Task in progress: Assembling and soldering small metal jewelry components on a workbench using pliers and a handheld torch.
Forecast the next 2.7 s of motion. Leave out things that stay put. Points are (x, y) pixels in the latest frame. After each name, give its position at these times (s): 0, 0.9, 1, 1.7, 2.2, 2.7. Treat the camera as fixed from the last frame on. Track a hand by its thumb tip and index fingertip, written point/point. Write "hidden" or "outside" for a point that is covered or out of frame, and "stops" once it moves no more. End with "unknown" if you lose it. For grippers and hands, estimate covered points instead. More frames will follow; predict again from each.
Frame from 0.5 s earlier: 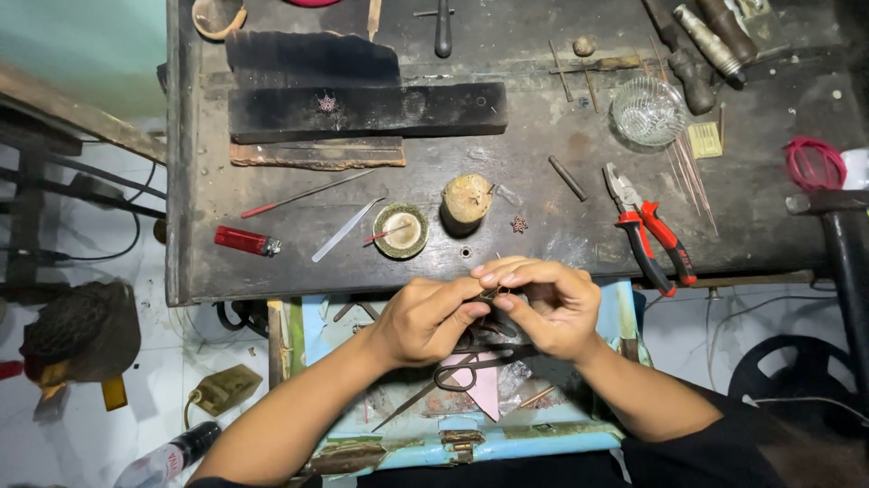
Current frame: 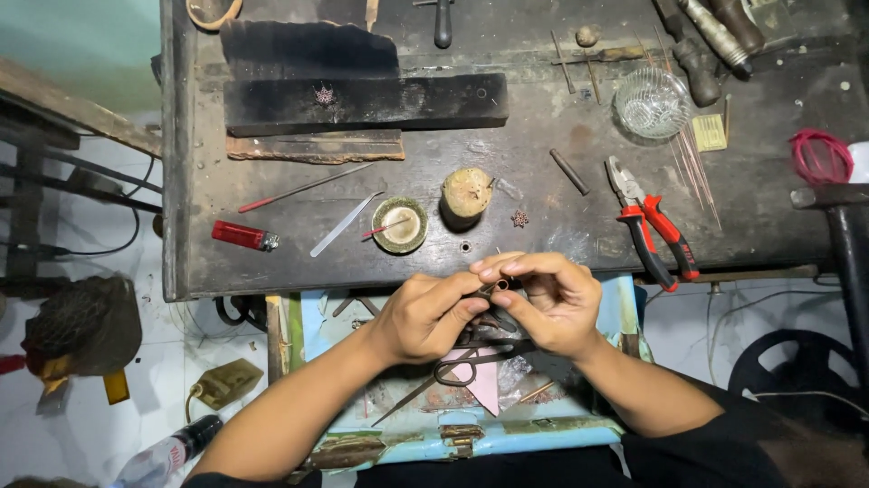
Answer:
small red-handled pliers: (478, 294) (478, 292) (459, 291) (433, 270) stops
small copper ring: (502, 285) (506, 271) (498, 276) (495, 263) stops
left hand: (480, 299)/(490, 297) (484, 296)/(497, 287) (480, 290)/(484, 278) (452, 267)/(468, 260) (451, 263)/(469, 256) (448, 270)/(466, 265)
right hand: (495, 295)/(505, 275) (506, 276)/(514, 275) (504, 274)/(510, 270) (495, 266)/(500, 259) (478, 274)/(488, 250) (486, 279)/(493, 255)

